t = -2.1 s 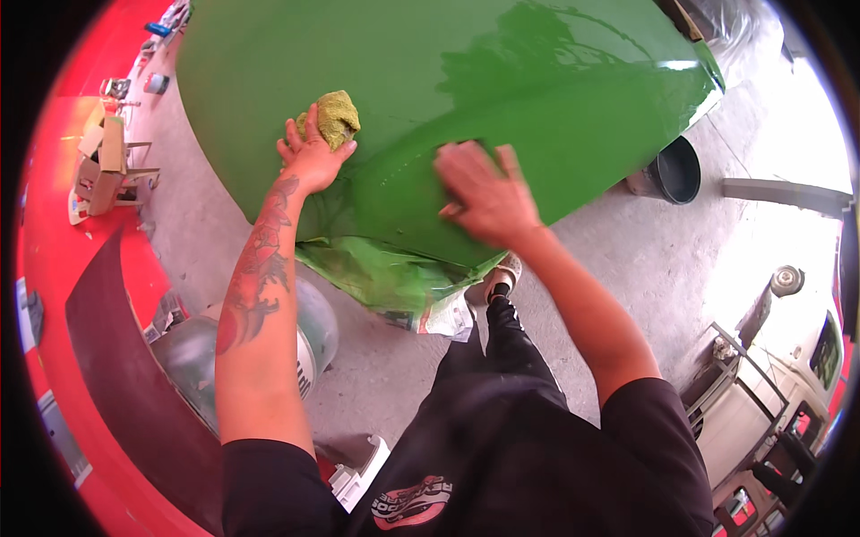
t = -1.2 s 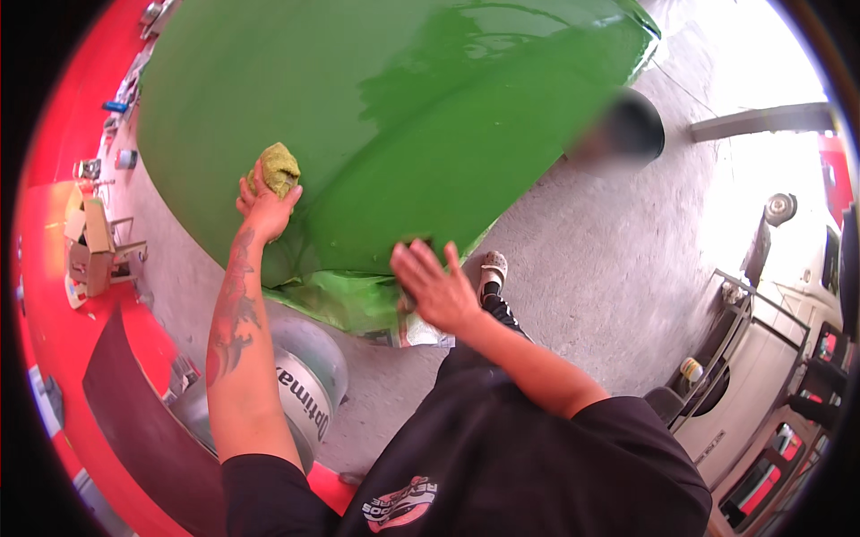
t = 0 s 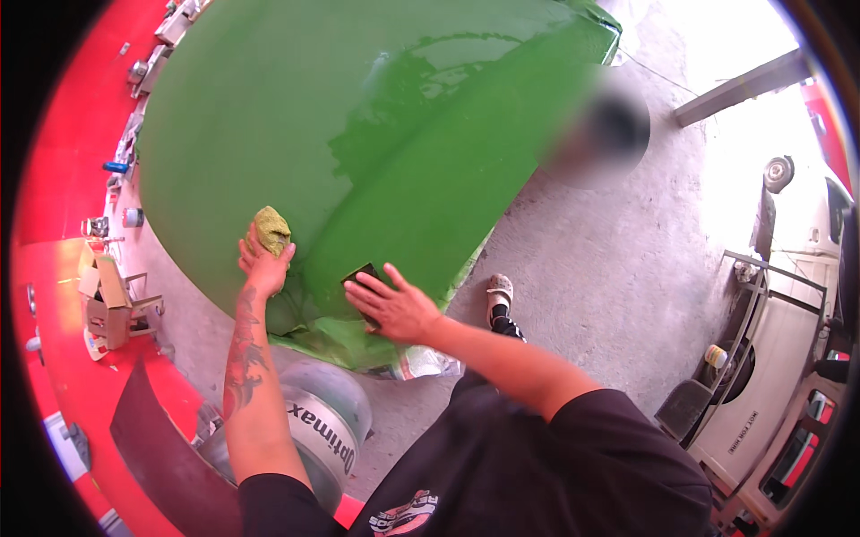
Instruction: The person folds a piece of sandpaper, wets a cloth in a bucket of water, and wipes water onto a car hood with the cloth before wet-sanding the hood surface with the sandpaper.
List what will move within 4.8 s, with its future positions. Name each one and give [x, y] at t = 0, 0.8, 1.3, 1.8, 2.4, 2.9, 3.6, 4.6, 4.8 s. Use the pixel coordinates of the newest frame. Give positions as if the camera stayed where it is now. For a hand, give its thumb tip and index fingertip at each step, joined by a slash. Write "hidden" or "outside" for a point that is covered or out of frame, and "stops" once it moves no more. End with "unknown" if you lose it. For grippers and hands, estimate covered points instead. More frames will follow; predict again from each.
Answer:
folded black sandpaper: [361, 282] [399, 166] [478, 102] [336, 254] [344, 265] [393, 244] [464, 154] [390, 284] [346, 292]
right hand: [368, 324]/[351, 285] [392, 208]/[390, 168] [448, 126]/[461, 93] [340, 292]/[325, 254] [353, 301]/[337, 264] [388, 274]/[386, 231] [444, 197]/[449, 153] [413, 328]/[382, 308] [378, 330]/[351, 312]

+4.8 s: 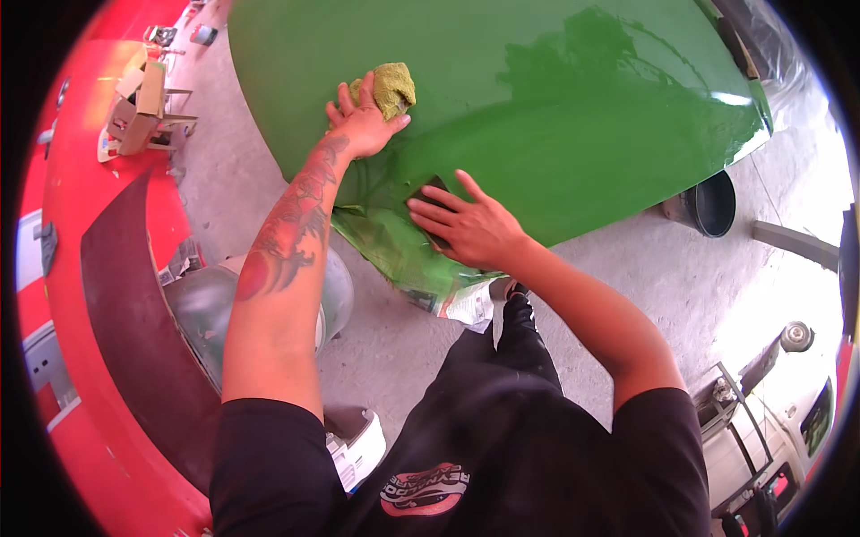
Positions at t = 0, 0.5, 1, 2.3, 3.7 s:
yellow cloth: hidden [391, 90] [386, 90] [374, 97] [360, 100]
folded black sandpaper: [430, 196] [432, 201] [528, 236] [459, 154] [639, 112]
right hand: [441, 252]/[423, 219] [438, 256]/[421, 218] [499, 273]/[516, 233] [441, 200]/[448, 149] [602, 115]/[633, 97]

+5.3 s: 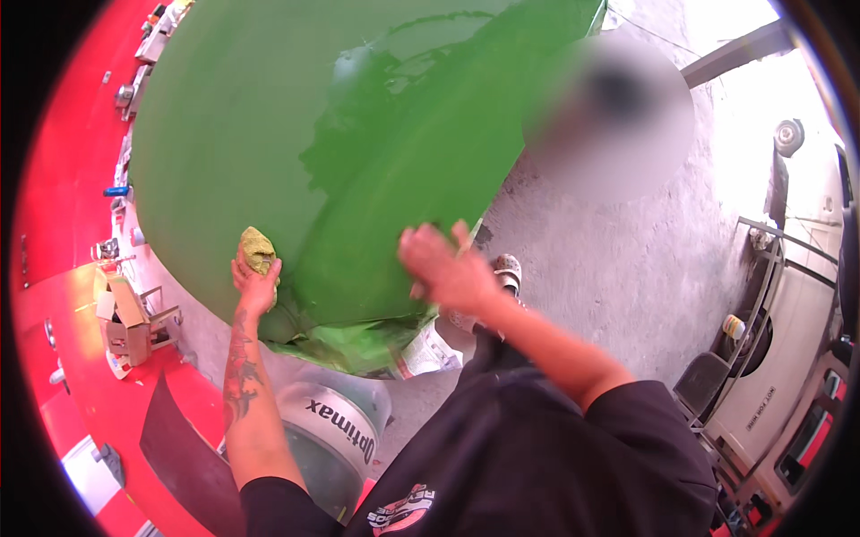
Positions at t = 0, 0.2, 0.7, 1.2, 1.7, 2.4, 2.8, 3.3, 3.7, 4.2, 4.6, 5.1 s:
yellow cloth: hidden hidden [259, 244] [260, 252] [269, 243] [295, 257] [292, 265] [253, 259] stops
folded black sandpaper: hidden [517, 144] [549, 81] [413, 139] [451, 107] [349, 265] [337, 279] [306, 293] [290, 311] [288, 305] [291, 314] [327, 285]
right hand: [420, 286]/[406, 245] [473, 191]/[492, 147] [508, 105]/[529, 74] [406, 184]/[403, 142] [425, 140]/[431, 99] [359, 299]/[341, 266] [360, 316]/[333, 293] [338, 319]/[309, 309] [315, 331]/[293, 325] [315, 326]/[290, 322] [314, 332]/[293, 325] [359, 311]/[329, 301]

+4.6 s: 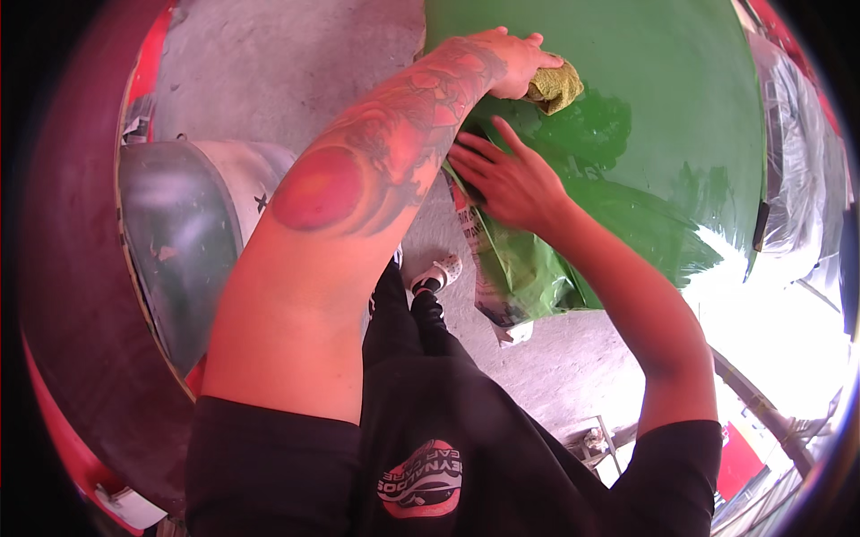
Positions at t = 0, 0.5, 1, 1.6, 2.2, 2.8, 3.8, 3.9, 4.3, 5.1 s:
folded black sandpaper: [472, 148] [558, 199] [529, 181] [596, 261] [551, 188] [475, 146] [466, 144] [448, 117] [630, 205] [612, 191]
right hand: [469, 192]/[451, 154] [546, 248]/[533, 204] [515, 231]/[501, 189] [574, 297]/[575, 257] [558, 247]/[531, 205] [486, 201]/[464, 163] [459, 185]/[447, 142] [445, 176]/[431, 134] [600, 244]/[607, 199] [590, 233]/[588, 188]

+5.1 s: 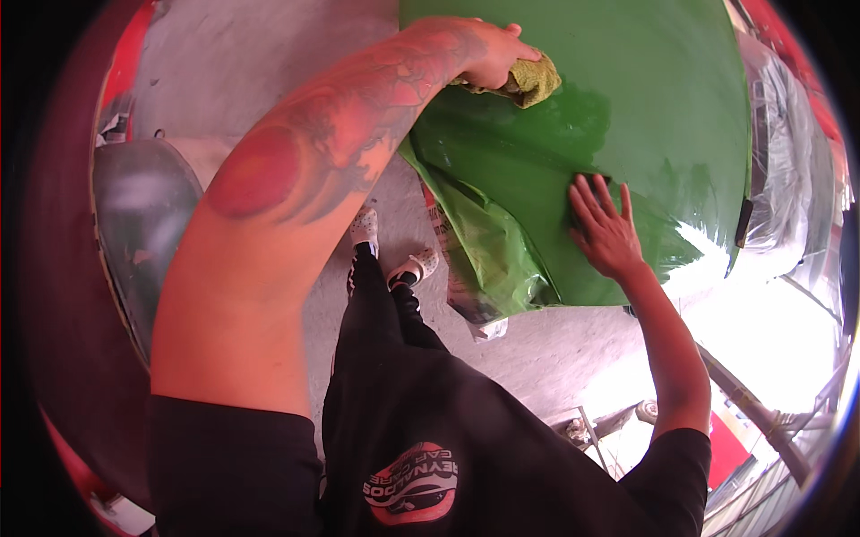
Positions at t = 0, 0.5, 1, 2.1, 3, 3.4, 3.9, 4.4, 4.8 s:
yellow cloth: [531, 79] [531, 76] [539, 77] [520, 77] [505, 68] [588, 155] [283, 256] [363, 413] [366, 379]
folded black sandpaper: [591, 187] [452, 130] [445, 148] [576, 232] [461, 150] [527, 174] [597, 185] [576, 168] [416, 98]
left hand: [488, 68]/[537, 59] [489, 66]/[536, 58] [495, 73]/[537, 61] [471, 75]/[529, 57] [469, 69]/[516, 48] [563, 148]/[582, 128] [285, 267]/[272, 242] [361, 413]/[354, 405] [368, 389]/[360, 376]
right hand: [568, 228]/[566, 184] [455, 184]/[432, 137] [440, 195]/[426, 161] [541, 263]/[548, 225] [434, 191]/[449, 151] [508, 202]/[519, 162] [571, 222]/[575, 179] [555, 208]/[542, 163] [434, 148]/[413, 112]

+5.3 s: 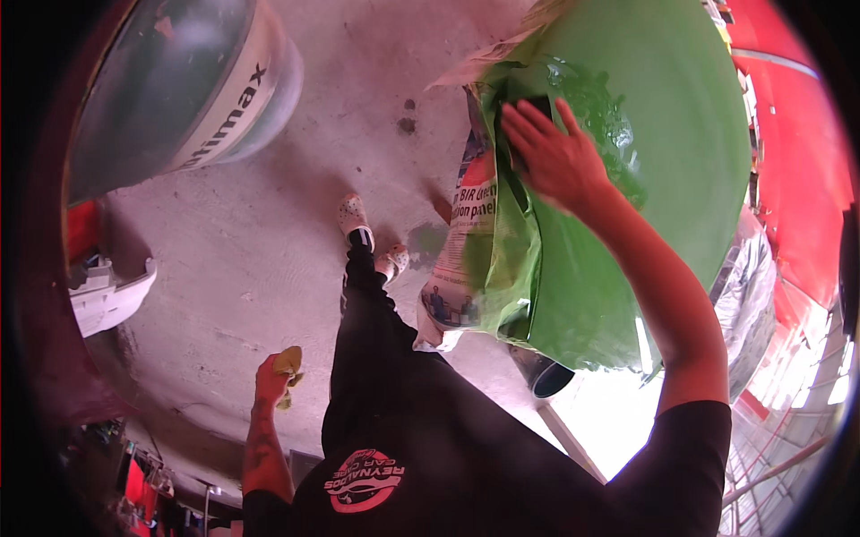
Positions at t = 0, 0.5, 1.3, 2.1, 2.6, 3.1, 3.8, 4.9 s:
yellow cloth: [288, 367] [298, 345] [288, 341] [283, 356] [279, 360] [278, 359] [293, 377] [261, 332]
folded black sandpaper: [529, 111] [527, 117] [533, 138] [558, 222] [561, 260] [556, 206] [531, 109] [547, 135]
left hand: [285, 371]/[284, 357] [294, 351]/[295, 335] [284, 349]/[283, 330] [279, 363]/[279, 350] [274, 365]/[274, 355] [272, 367]/[275, 353] [288, 380]/[287, 368] [259, 342]/[258, 324]
right hand: [513, 160]/[507, 120] [517, 173]/[504, 131] [528, 185]/[508, 144] [535, 269]/[537, 225] [539, 299]/[541, 260] [547, 253]/[537, 210] [519, 155]/[511, 114] [523, 180]/[524, 137]

